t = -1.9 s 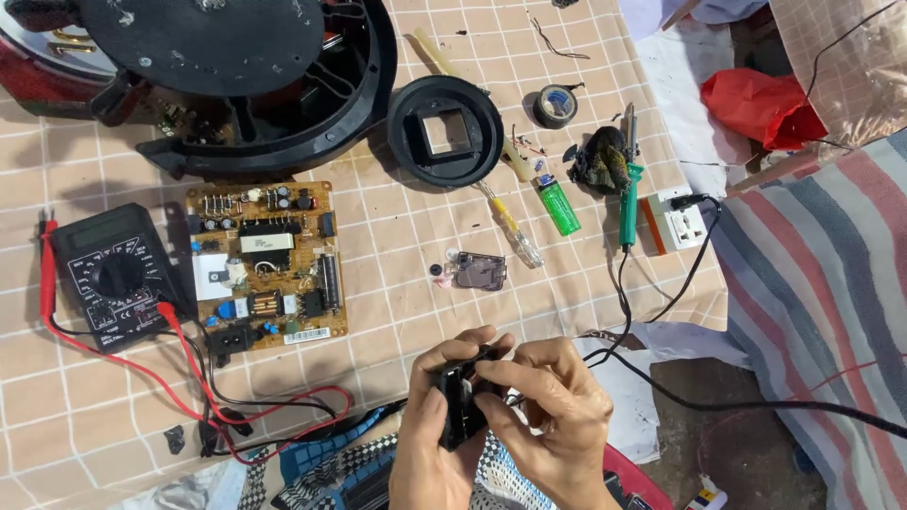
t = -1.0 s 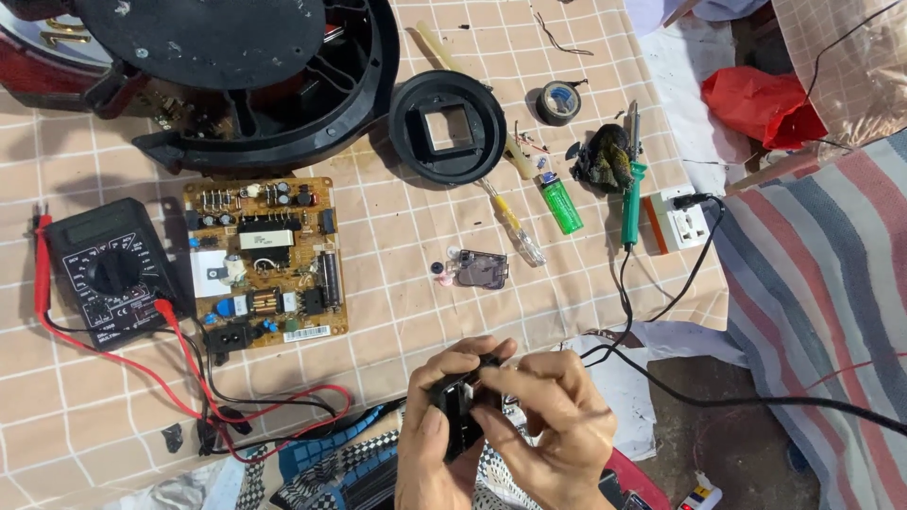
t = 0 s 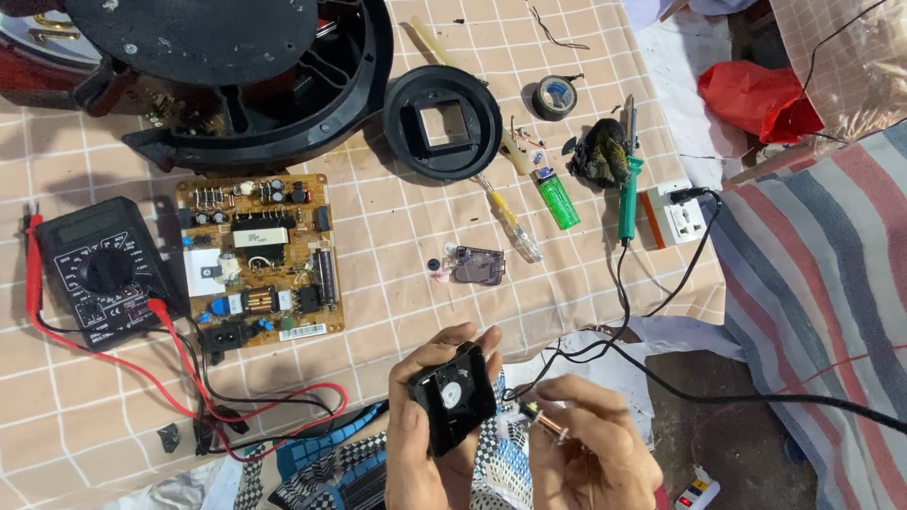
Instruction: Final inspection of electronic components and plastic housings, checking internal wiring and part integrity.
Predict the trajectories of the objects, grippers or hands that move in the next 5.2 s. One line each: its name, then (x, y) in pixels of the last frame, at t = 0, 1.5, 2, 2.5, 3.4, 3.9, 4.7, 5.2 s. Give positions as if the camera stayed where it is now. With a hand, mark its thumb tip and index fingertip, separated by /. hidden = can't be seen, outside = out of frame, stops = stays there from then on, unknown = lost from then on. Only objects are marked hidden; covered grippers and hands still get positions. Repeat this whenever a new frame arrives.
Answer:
black square clock movement housing: (453, 398) (471, 412) (465, 409) (470, 405) (486, 423) (490, 424) (493, 431) (488, 396)
small copper coil assembly: (544, 421) (536, 389) (582, 372) (533, 407) (509, 456) (500, 461) (492, 461) (476, 438)
thin metal pin tool: hidden hidden hidden hidden (637, 454) (610, 458) (582, 460) hidden
left hand: (420, 400)/(451, 364) (443, 423)/(463, 369) (422, 412)/(459, 356) (434, 429)/(452, 366) (459, 361)/(520, 364) (480, 361)/(533, 367) (461, 349)/(520, 372) (507, 400)/(494, 325)
right hand: (537, 416)/(544, 407) (548, 394)/(553, 401) (594, 382)/(598, 381) (544, 433)/(561, 420) (539, 431)/(520, 423) (523, 446)/(507, 429) (519, 456)/(505, 448) (501, 415)/(502, 405)

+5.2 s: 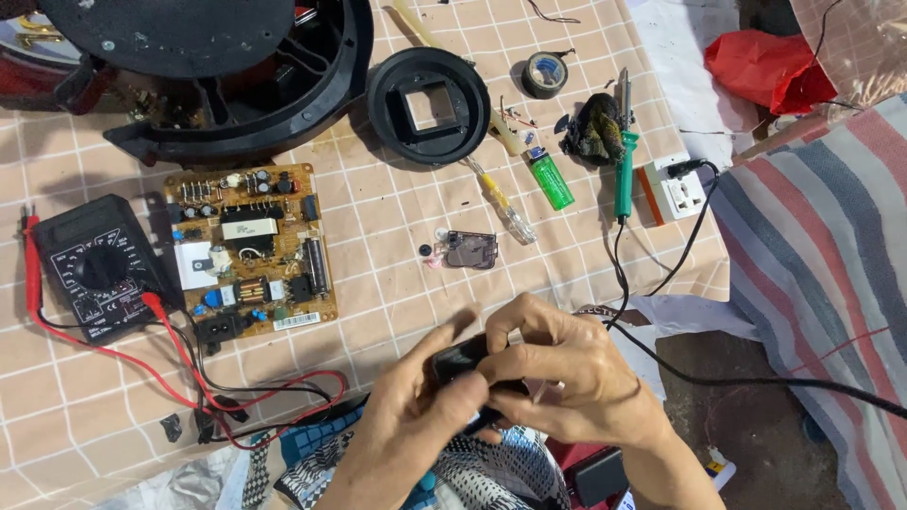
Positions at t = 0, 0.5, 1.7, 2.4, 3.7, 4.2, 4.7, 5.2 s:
black square clock movement housing: (471, 374) (467, 377) (462, 348) (435, 335) (411, 365) (391, 411) (364, 360) (365, 333)
small copper coil assembly: (462, 416) (451, 397) (442, 356) (414, 339) (401, 383) (388, 374) (375, 365) (361, 356)
thin metal pin tool: hidden hidden (541, 324) (504, 307) (488, 339) (480, 307) (473, 278) (467, 251)
left hand: (486, 375)/(480, 304) (472, 394)/(471, 321) (450, 370)/(441, 310) (423, 349)/(420, 315) (397, 361)/(402, 329) (409, 406)/(402, 402) (369, 358)/(361, 333) (337, 336)/(351, 299)
right hand: (483, 392)/(485, 382) (532, 373)/(518, 337) (484, 341)/(491, 337) (450, 334)/(452, 318) (446, 354)/(438, 350) (418, 404)/(423, 407) (467, 284)/(479, 262) (458, 242)/(452, 224)

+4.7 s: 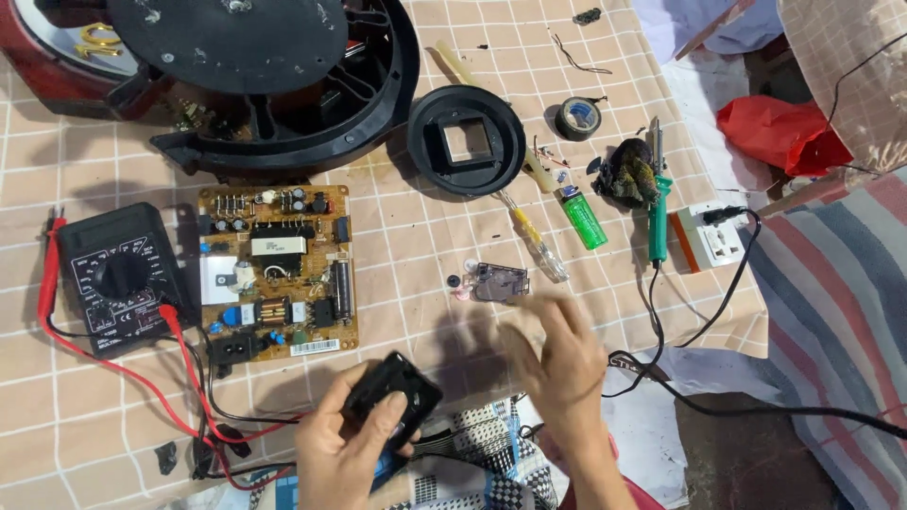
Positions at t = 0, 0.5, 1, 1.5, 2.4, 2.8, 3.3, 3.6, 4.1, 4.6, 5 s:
black square clock movement housing: (393, 399) (402, 369) (406, 380) (390, 377) (395, 379) (394, 393) (368, 397) (396, 388) (429, 394) (434, 397) (421, 393)
small copper coil assembly: (410, 406) (396, 394) (399, 409) (385, 406) (390, 406) (370, 416) (379, 416) (385, 416) (424, 429) stops
thin metal pin tool: (512, 318) (505, 290) (476, 283) (483, 275) hidden hidden hidden hidden hidden hidden hidden
left hand: (400, 398)/(390, 370) (376, 370)/(387, 331) (382, 384)/(388, 329) (368, 388)/(366, 330) (369, 384)/(377, 331) (360, 377)/(395, 353) (350, 389)/(411, 365) (364, 395)/(366, 340) (411, 409)/(399, 361) (429, 416)/(416, 370) (416, 407)/(405, 361)
right hand: (506, 324)/(519, 302) (497, 280)/(491, 261) (490, 270)/(471, 261) (490, 271)/(487, 269) (582, 358)/(583, 368) (552, 362)/(563, 370) (554, 369)/(562, 373) (543, 381)/(548, 385) (465, 397)/(477, 403) (461, 390)/(470, 393) (455, 386)/(456, 398)

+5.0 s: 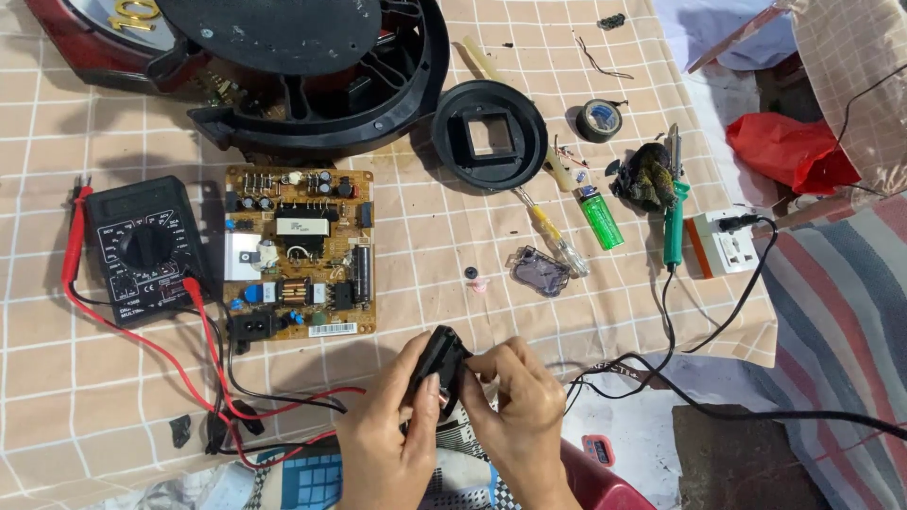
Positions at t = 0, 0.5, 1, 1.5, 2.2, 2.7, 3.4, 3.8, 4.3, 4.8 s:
black square clock movement housing: (441, 368) (425, 357) (418, 357) (409, 354) (432, 328) (465, 255) (461, 250) (459, 255) (456, 255) (458, 263)
small copper coil assembly: (441, 401) (421, 382) (414, 382) (406, 379) (425, 349) (460, 275) (455, 269) (454, 275) (453, 275) (453, 284)
small white plastic gear: hidden (450, 353) (443, 350) (435, 349) (459, 328) (487, 255) (481, 249) (479, 255) (478, 255) hidden
thin metal pin tool: hidden hidden (490, 270) (483, 269) (516, 297) (556, 230) (604, 151) (597, 155) hidden hidden
left hand: (435, 382)/(426, 337) (406, 365)/(399, 318) (397, 366)/(387, 317) (387, 362)/(376, 318) (416, 329)/(410, 295) (456, 257)/(446, 229) (447, 253)/(440, 226) (447, 258)/(439, 229) stops
right hand: (471, 366)/(473, 376) (536, 331)/(542, 341) (481, 267)/(485, 258) (475, 266)/(485, 266) (533, 292)/(528, 288) (630, 194)/(624, 199) (591, 174)/(590, 165) (588, 180)/(585, 165) (597, 170)/(600, 170) (566, 248)/(567, 248)

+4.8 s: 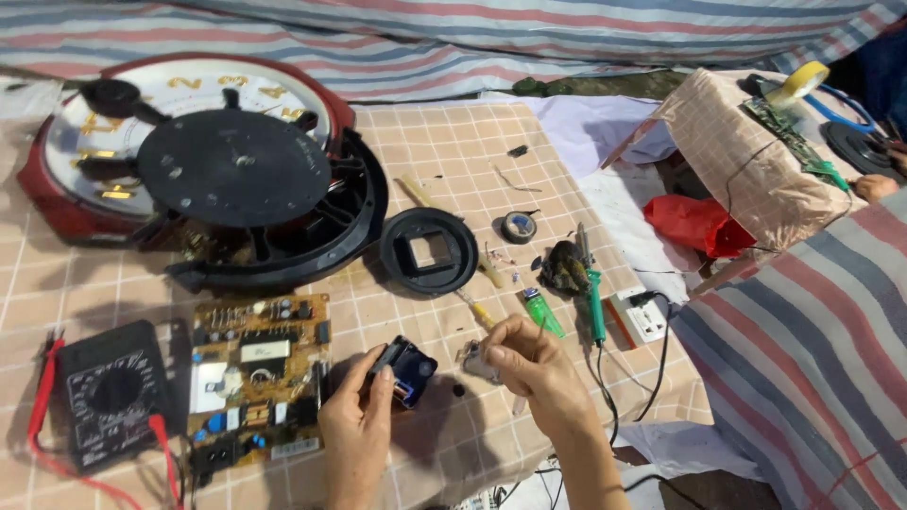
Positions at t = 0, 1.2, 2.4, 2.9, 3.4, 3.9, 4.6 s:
black square clock movement housing: (404, 371) (395, 421) (409, 431) (407, 427) (418, 434) (426, 438) (415, 433)
small copper coil assembly: (401, 391) (393, 442) (404, 454) (399, 450) (410, 459) (421, 462) (410, 458)
small white plastic gear: hidden (414, 414) (430, 430) (429, 425) (439, 434) stops
small translucent plastic gear: hidden hidden (420, 444) (417, 441) (428, 448) (445, 448) (426, 447)
left hand: (388, 372)/(384, 347) (379, 427)/(372, 385) (391, 436)/(389, 396) (387, 430)/(389, 390) (398, 436)/(403, 396) (414, 443)/(413, 400) (400, 439)/(396, 396)
right hand: (488, 349)/(490, 348) (461, 432)/(460, 424) (446, 460)/(427, 446) (460, 491)/(470, 443) (439, 489)/(434, 448) (454, 457)/(451, 446) (490, 434)/(487, 423)

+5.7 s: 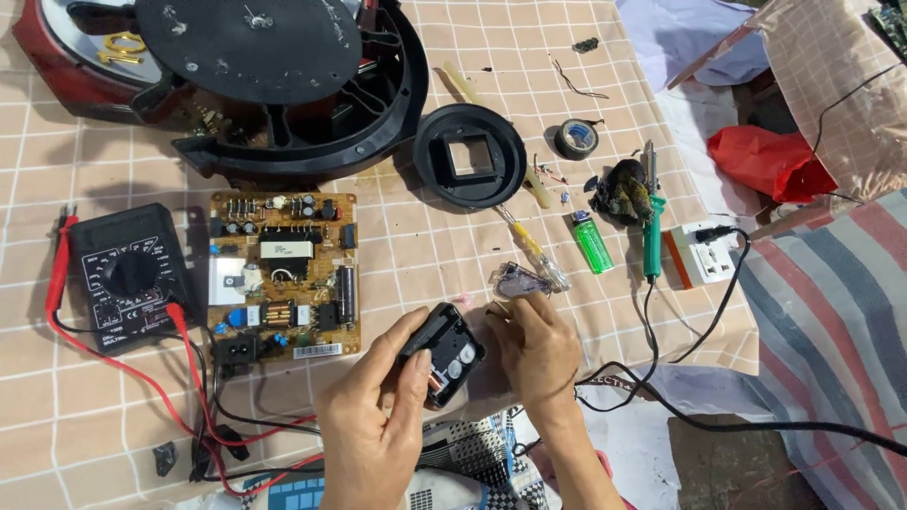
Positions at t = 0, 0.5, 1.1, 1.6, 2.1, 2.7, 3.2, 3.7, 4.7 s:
black square clock movement housing: (444, 354) (444, 350) (444, 349) (450, 354) (454, 354) (457, 357) (464, 360) stops
small copper coil assembly: (435, 380) (438, 376) (438, 375) (446, 383) (449, 383) (454, 385) (458, 387) (461, 390) (459, 380)
small white plastic gear: (466, 353) (464, 349) (464, 346) hidden hidden (477, 356) (482, 358) stops
small translucent plastic gear: (455, 368) (453, 365) hidden hidden hidden hidden hidden hidden (476, 371)
small black gear: hidden hidden (484, 361) (460, 375) hidden hidden hidden (501, 361) (478, 338)
thin metal pin tool: (497, 313) (500, 315) (496, 344) (492, 379) (501, 383) (513, 388) hidden hidden hidden
left hand: (423, 357)/(421, 311) (429, 357)/(421, 311) (427, 355)/(420, 308) (440, 363)/(426, 320) (437, 363)/(431, 320) (442, 365)/(436, 320) (451, 370)/(440, 323) (452, 368)/(442, 326) (448, 354)/(450, 315)
right hand: (489, 311)/(501, 314) (497, 319)/(501, 315) (497, 359)/(499, 360) (466, 368)/(466, 369) (472, 367)/(475, 370) (485, 375)/(479, 365) (490, 379)/(498, 372) (512, 366)/(520, 362) (554, 336)/(556, 317)

